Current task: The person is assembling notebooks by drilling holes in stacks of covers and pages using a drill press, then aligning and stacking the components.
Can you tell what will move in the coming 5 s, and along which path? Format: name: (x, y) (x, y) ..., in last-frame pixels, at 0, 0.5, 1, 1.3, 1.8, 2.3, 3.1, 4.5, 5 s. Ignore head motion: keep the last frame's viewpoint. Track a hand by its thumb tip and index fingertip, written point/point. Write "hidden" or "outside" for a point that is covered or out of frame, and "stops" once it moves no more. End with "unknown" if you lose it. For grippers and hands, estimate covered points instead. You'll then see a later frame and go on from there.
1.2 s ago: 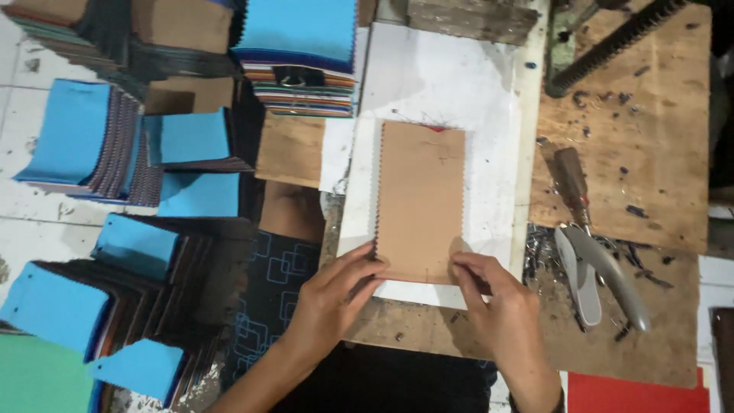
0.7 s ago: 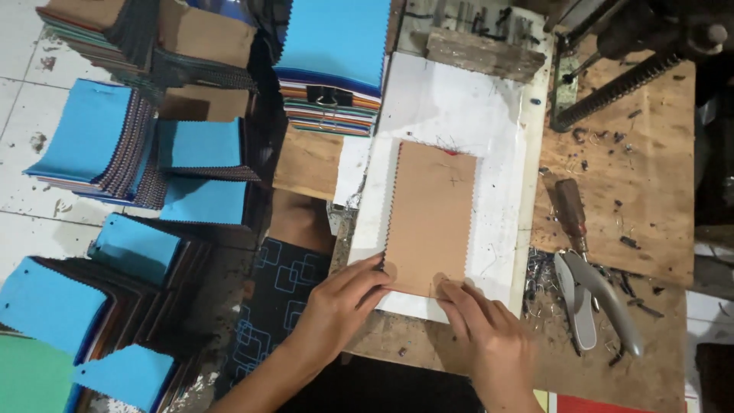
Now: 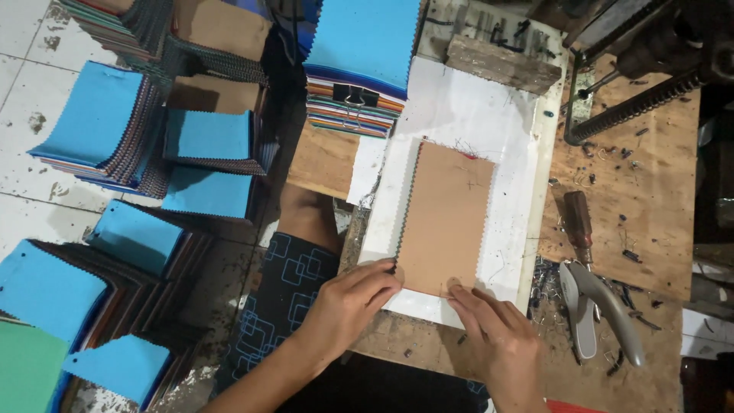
blue-topped fabric swatch bundle: (209, 135) (209, 135) (209, 135) (209, 135) (219, 146) (219, 148) (275, 205) (449, 228) (449, 222)
left hand: (395, 298)/(398, 286) (379, 293)/(384, 284) (184, 209)/(183, 196) (166, 186)/(163, 184) (197, 159)/(195, 169) (200, 155)/(173, 153) (275, 247)/(269, 218) (415, 270)/(376, 290) (406, 268)/(393, 278)
right hand: (451, 307)/(455, 287) (456, 293)/(457, 284) (183, 207)/(178, 201) (183, 160)/(181, 159) (184, 142)/(182, 145) (191, 134)/(180, 138) (217, 174)/(207, 138) (474, 176)/(472, 144) (476, 165)/(476, 136)

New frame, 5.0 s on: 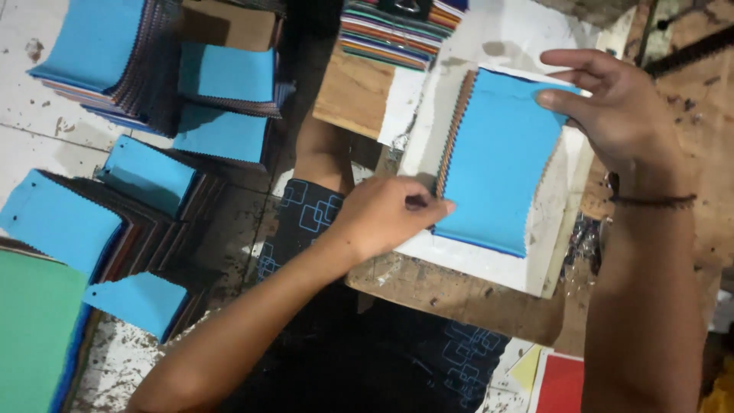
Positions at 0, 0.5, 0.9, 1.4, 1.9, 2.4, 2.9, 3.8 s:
blue-topped fabric swatch bundle: (501, 162) (495, 165) (496, 164) (497, 163) (499, 163) (502, 169) (506, 166) (525, 168)
left hand: (454, 207)/(434, 220) (449, 207)/(418, 226) (451, 206)/(416, 226) (455, 204)/(430, 222) (451, 202)/(419, 203) (453, 204)/(417, 227) (454, 206)/(424, 223) (469, 212)/(454, 154)
right hand: (539, 96)/(543, 61) (533, 99)/(534, 69) (533, 101)/(529, 70) (533, 96)/(537, 76) (536, 97)/(537, 72) (536, 102)/(531, 75) (538, 102)/(539, 74) (575, 100)/(572, 72)

